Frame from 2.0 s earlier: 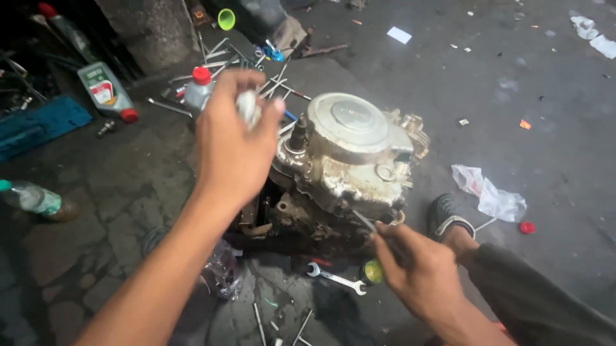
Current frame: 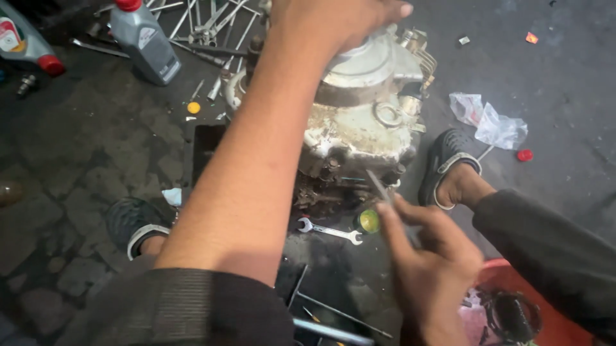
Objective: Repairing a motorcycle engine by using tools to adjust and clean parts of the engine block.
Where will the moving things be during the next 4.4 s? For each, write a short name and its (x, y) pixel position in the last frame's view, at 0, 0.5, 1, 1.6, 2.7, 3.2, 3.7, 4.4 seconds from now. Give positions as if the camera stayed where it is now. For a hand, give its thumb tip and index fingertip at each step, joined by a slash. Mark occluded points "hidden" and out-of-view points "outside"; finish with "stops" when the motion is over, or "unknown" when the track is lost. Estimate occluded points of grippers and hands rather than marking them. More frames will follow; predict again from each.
flat metal scraper blade: (382, 190) (398, 191) (370, 183) (367, 185) (389, 184) (386, 195) (350, 174) (366, 173)
right hand: (391, 210)/(405, 199) (396, 205)/(411, 197) (381, 198)/(397, 191) (375, 201)/(388, 198) (393, 203)/(397, 210) (385, 214)/(388, 216) (349, 190)/(354, 193) (372, 192)/(382, 176)

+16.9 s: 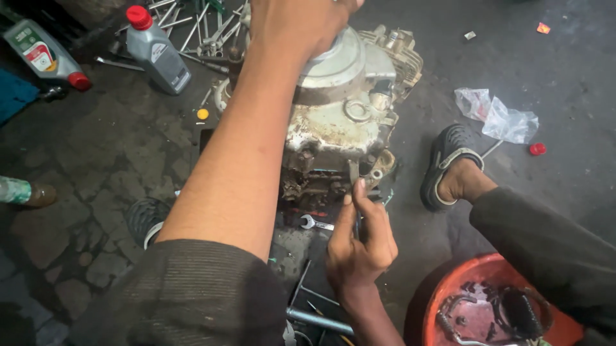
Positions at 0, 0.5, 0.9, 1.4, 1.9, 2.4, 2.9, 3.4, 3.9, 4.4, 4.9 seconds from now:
flat metal scraper blade: (354, 175) (354, 186) (345, 171) (341, 177) (337, 170) (338, 158) (341, 179) (352, 169) (389, 180) (378, 175) (383, 170)
small white rag: hidden hidden hidden outside outside (331, 6) stops
right hand: (352, 200)/(358, 187) (353, 206)/(358, 195) (347, 194)/(353, 182) (344, 200)/(349, 190) (343, 194)/(347, 181) (345, 186)/(349, 173) (343, 202)/(347, 186) (365, 203)/(369, 180) (397, 201)/(392, 184) (384, 196)/(380, 181) (390, 187)/(384, 175)

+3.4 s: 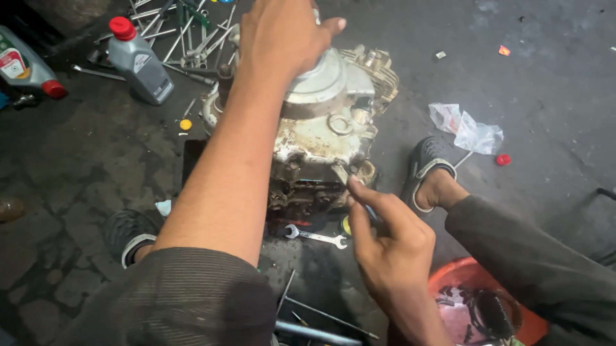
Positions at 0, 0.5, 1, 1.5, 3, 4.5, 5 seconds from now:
flat metal scraper blade: (343, 176) (379, 186) (368, 181) (372, 176) (368, 188) stops
small white rag: (317, 16) (317, 17) (317, 18) (319, 20) (313, 29) (314, 25) (317, 21)
right hand: (356, 208)/(359, 186) (386, 205)/(381, 189) (375, 201)/(371, 187) (379, 193)/(374, 181) (380, 193)/(376, 187) (373, 202)/(370, 191) (372, 210)/(371, 193)

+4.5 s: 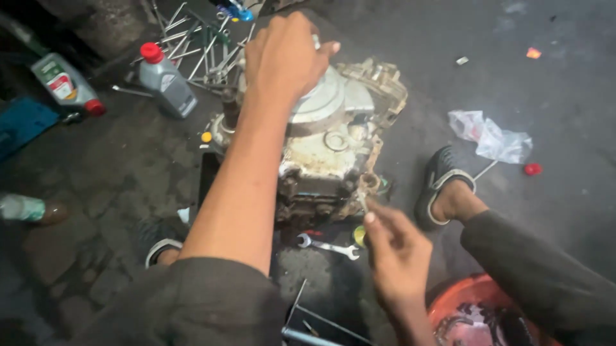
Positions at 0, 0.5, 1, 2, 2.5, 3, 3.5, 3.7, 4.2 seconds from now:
flat metal scraper blade: (363, 202) (364, 202) (350, 179) (348, 182) (355, 173) (354, 176) (410, 149) (363, 175) (355, 175)
small white rag: (316, 41) (319, 38) (314, 32) hidden hidden hidden (314, 24) (315, 20) hidden
left hand: (338, 44)/(315, 33) (338, 46)/(314, 36) (333, 41)/(309, 32) (330, 39)/(304, 36) (328, 30)/(303, 29) (329, 35)/(305, 33) (333, 32)/(310, 26) (332, 30)/(306, 24) (328, 34)/(305, 24)
right hand: (372, 214)/(371, 202) (370, 222)/(370, 204) (359, 194)/(363, 182) (357, 202)/(364, 192) (360, 196)/(369, 189) (364, 194)/(377, 188) (414, 170)/(421, 151) (372, 200)/(377, 179) (371, 192)/(370, 179)

